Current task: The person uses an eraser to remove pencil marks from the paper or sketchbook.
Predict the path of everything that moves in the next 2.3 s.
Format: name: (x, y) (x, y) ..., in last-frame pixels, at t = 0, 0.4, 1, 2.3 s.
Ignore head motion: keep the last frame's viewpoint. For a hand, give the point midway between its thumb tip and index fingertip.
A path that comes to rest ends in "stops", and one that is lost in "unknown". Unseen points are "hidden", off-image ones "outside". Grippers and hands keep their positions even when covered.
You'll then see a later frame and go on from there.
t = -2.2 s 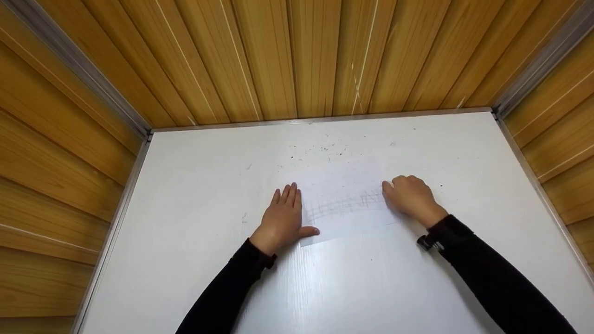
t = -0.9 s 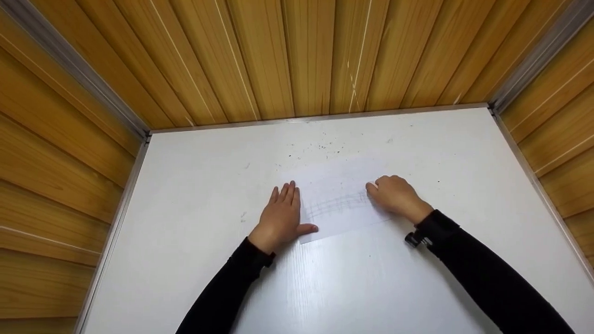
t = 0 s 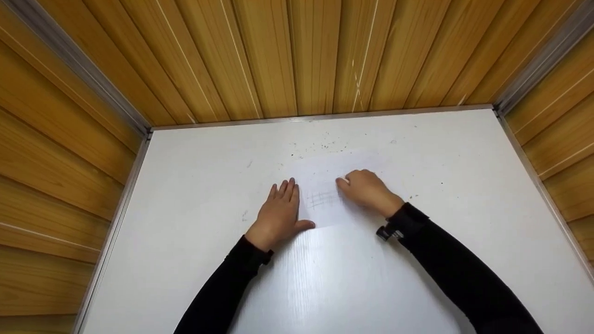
small white eraser: (344, 179) (313, 185) (346, 177) hidden
right hand: (347, 190) (320, 193) (352, 188) unknown

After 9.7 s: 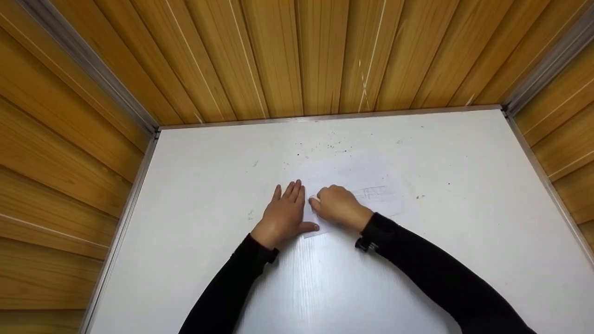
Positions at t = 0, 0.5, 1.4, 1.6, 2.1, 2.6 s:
small white eraser: (316, 198) (391, 184) (352, 190) (396, 185) (335, 194) (341, 190)
right hand: (325, 206) (396, 195) (357, 200) (397, 196) (341, 204) (348, 200)

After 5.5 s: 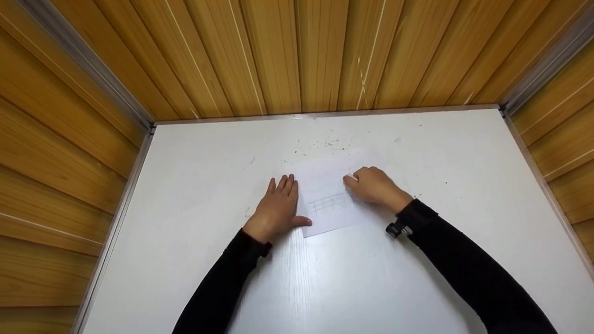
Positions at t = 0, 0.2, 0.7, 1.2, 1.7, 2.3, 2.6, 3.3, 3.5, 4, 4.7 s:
small white eraser: (352, 176) (331, 189) (326, 196) (380, 182) (309, 200) (375, 183) (328, 196) (386, 183) (382, 182) (314, 189) (374, 170)
right hand: (357, 186) (337, 201) (334, 205) (383, 195) (318, 210) (379, 194) (335, 206) (389, 192) (387, 194) (322, 199) (378, 179)

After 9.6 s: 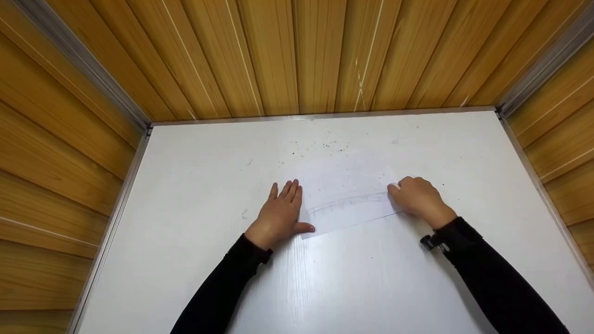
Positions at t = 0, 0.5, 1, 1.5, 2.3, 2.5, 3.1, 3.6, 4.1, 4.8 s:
small white eraser: (396, 186) (319, 202) (380, 190) (356, 195) (397, 187) (387, 187) (319, 203) (396, 188) (311, 208) (393, 188)
right hand: (400, 195) (326, 213) (379, 197) (358, 205) (399, 193) (385, 195) (329, 214) (401, 197) (322, 220) (396, 195)

